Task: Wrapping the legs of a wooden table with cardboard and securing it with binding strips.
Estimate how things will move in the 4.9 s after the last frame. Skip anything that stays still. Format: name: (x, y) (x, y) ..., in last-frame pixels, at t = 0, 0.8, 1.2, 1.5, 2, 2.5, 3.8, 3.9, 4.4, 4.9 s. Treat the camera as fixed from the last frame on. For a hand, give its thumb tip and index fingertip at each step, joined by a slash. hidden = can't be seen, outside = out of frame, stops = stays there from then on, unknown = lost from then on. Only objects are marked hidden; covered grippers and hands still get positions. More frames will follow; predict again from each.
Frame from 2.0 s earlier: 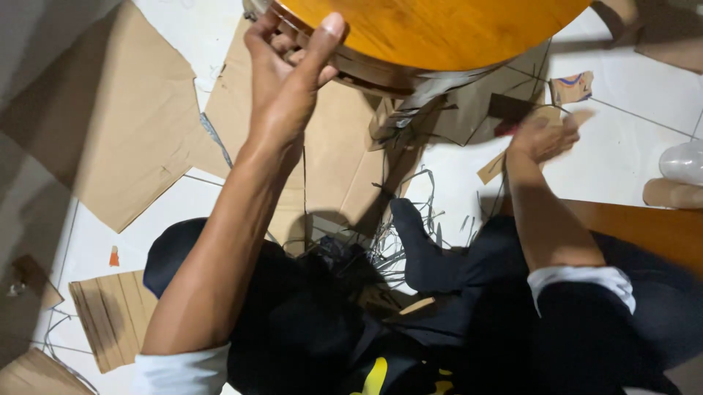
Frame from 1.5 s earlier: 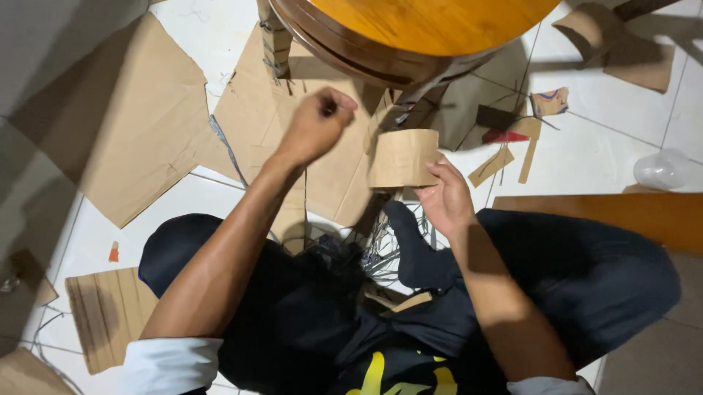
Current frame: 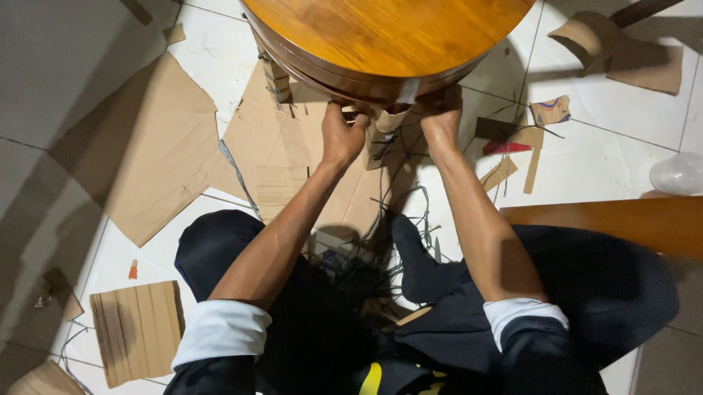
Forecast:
curved cardboard piece: (391, 117) (386, 120) (386, 119) (387, 120) (383, 121) (379, 123) (386, 124) (387, 123) (410, 126) (381, 123)
left hand: (362, 116)/(350, 99) (379, 119)/(372, 102) (382, 116)/(375, 106) (377, 117)/(372, 112) (360, 117)/(366, 108) (358, 115)/(366, 103) (343, 112)/(342, 104) (345, 111)/(346, 106) (351, 119)/(350, 116) (364, 117)/(362, 119)
right hand: (416, 103)/(425, 101) (394, 124)/(405, 115) (396, 120)/(410, 133) (388, 113)/(409, 136) (374, 128)/(384, 106) (374, 126)/(379, 126) (378, 126)/(404, 111) (400, 126)/(399, 131) (422, 135)/(414, 150) (373, 143)/(378, 137)

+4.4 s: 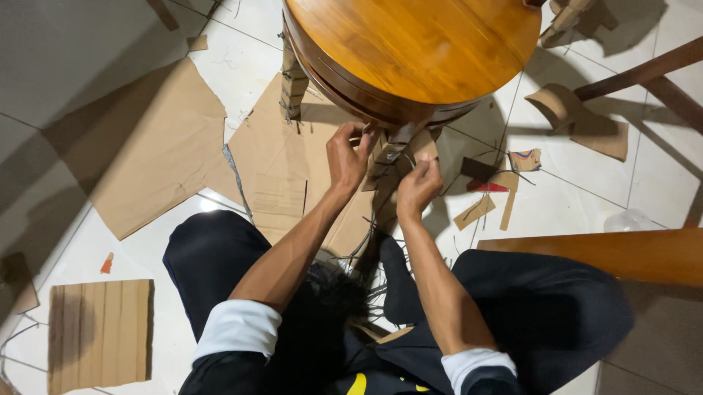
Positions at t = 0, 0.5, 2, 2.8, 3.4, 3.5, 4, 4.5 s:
curved cardboard piece: (417, 147) (392, 141) (396, 140) (392, 141) (393, 141) (393, 143) (399, 140) (403, 139)
left hand: (367, 134)/(366, 131) (377, 134)/(375, 136) (377, 130)/(379, 136) (391, 112)/(395, 115) (366, 131)/(373, 134) (364, 132)/(367, 133) (394, 147)/(389, 139) (400, 138)/(390, 136)
right hand: (427, 156)/(418, 169) (384, 158)/(388, 153) (384, 138)/(403, 141) (378, 148)/(410, 141) (385, 145)/(409, 150) (385, 145)/(406, 147) (388, 149)/(403, 143) (392, 176)/(404, 165)

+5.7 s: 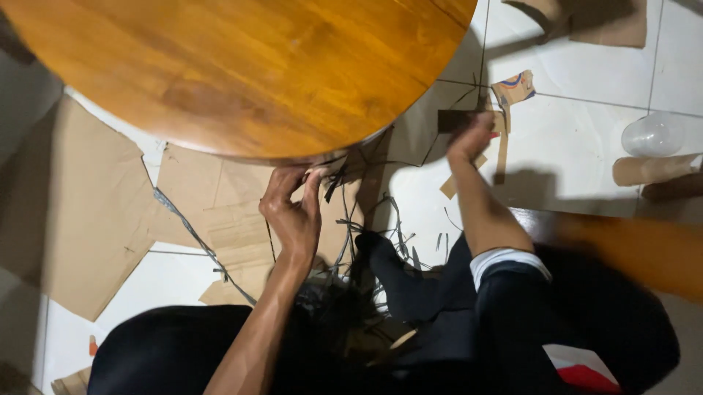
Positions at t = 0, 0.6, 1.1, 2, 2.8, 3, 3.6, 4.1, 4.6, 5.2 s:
curved cardboard piece: (327, 165) (321, 182) (324, 178) (330, 178) (325, 174) (325, 181) (326, 177) (318, 190) stops
thin dark binding strip: hidden hidden hidden hidden (316, 171) (270, 165) (275, 192) (326, 196) (335, 198) (342, 187)
left hand: (320, 166)/(314, 167) (319, 171)/(311, 169) (284, 158)/(287, 161) (299, 138)/(295, 133) (287, 155)/(282, 143) (287, 159)/(284, 154) (301, 188)/(303, 186) (315, 198)/(316, 197) (328, 205)/(327, 205) (343, 185)/(349, 181)
right hand: (481, 110)/(470, 116) (356, 118)/(351, 126) (360, 115)/(359, 114) (359, 122)/(354, 115) (320, 171)/(357, 180) (315, 170)/(352, 176) (315, 172)/(344, 171) (328, 186)/(345, 187) (349, 195)/(345, 199) (343, 211)/(338, 213)

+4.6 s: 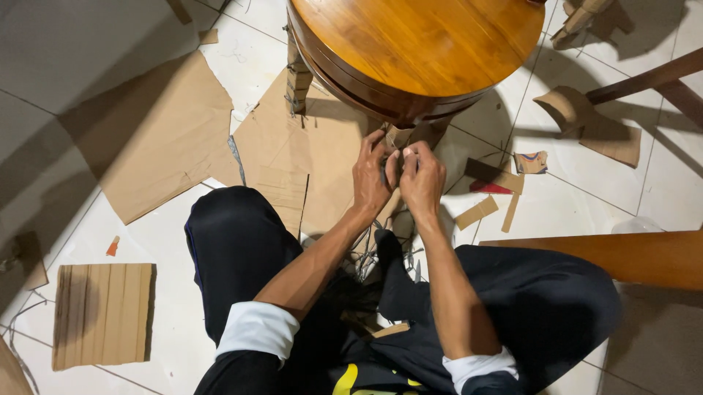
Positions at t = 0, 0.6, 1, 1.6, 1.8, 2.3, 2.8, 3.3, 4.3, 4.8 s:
thin dark binding strip: (400, 151) (404, 150) (396, 157) (392, 150) (391, 150) (397, 142) (392, 139) (392, 137) (394, 140) (401, 139)
left hand: (395, 152)/(392, 155) (403, 152)/(407, 152) (400, 151)/(407, 152) (394, 151)/(400, 156) (396, 156)/(399, 159) (394, 159)/(398, 164) (385, 141)/(385, 141) (389, 148)/(395, 138) (367, 130)/(367, 139) (370, 127)/(367, 131)
right hand: (411, 152)/(406, 156) (401, 165)/(397, 165) (396, 168)/(390, 169) (392, 147)/(396, 150) (393, 147)/(392, 144) (408, 150)/(400, 144) (401, 149)/(396, 153) (396, 150)/(392, 155) (428, 144)/(423, 148) (440, 144)/(445, 140)

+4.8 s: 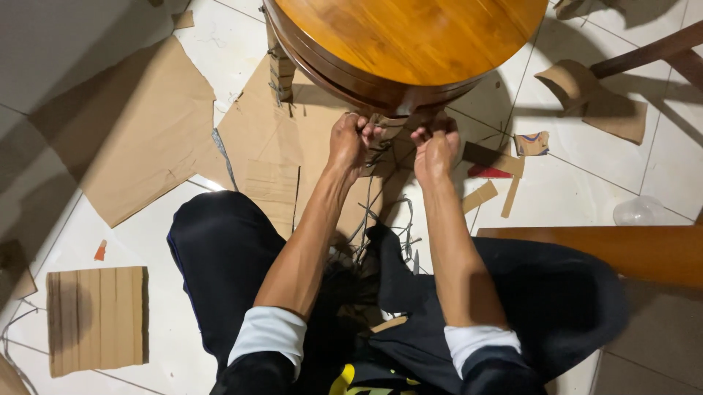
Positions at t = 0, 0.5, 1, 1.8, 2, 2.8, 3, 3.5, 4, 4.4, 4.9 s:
thin dark binding strip: (395, 127) (399, 128) (401, 136) (376, 127) (387, 132) (390, 139) (392, 136) (393, 135) (388, 135) stops
left hand: (362, 117)/(358, 122) (362, 117)/(357, 121) (360, 117)/(356, 121) (391, 139)/(384, 146) (371, 122)/(376, 125) (379, 138)/(378, 132) (382, 133)/(375, 133) (388, 132)/(384, 133) (383, 132)/(384, 128) (375, 127)/(377, 125) (374, 123)/(375, 124)
right hand: (438, 131)/(443, 126) (406, 130)/(407, 130) (405, 133)/(402, 135) (386, 138)/(378, 131) (388, 134)/(382, 133) (385, 138)/(384, 135) (388, 136)/(390, 134) (393, 129)/(395, 134) (385, 133)/(388, 139) (397, 136)/(395, 137) (401, 136)/(401, 137)

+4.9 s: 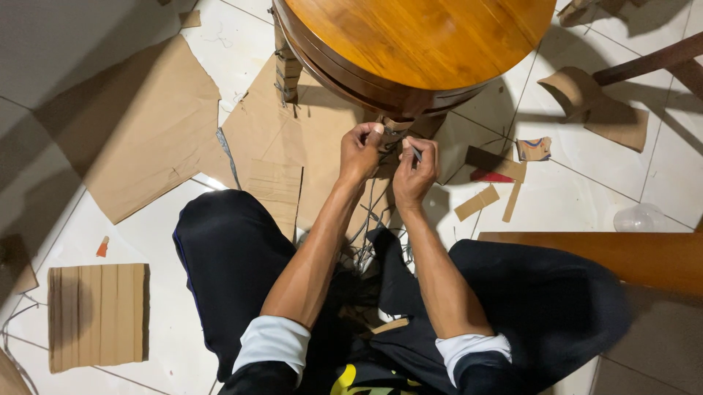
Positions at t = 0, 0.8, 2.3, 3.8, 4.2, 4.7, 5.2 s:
round wooden table: (413, 42) (413, 42) (413, 42) (413, 42) (413, 42) (405, 9) (403, 6)
left hand: (382, 126)/(383, 128) (377, 211)/(372, 213) (376, 212)/(370, 214) (369, 184)/(366, 183) (385, 70)/(376, 28) (327, 5)/outside outside
right hand: (410, 140)/(409, 140) (371, 206)/(367, 209) (373, 200)/(378, 195) (374, 188)/(388, 177) (392, 77)/(416, 27) outside outside

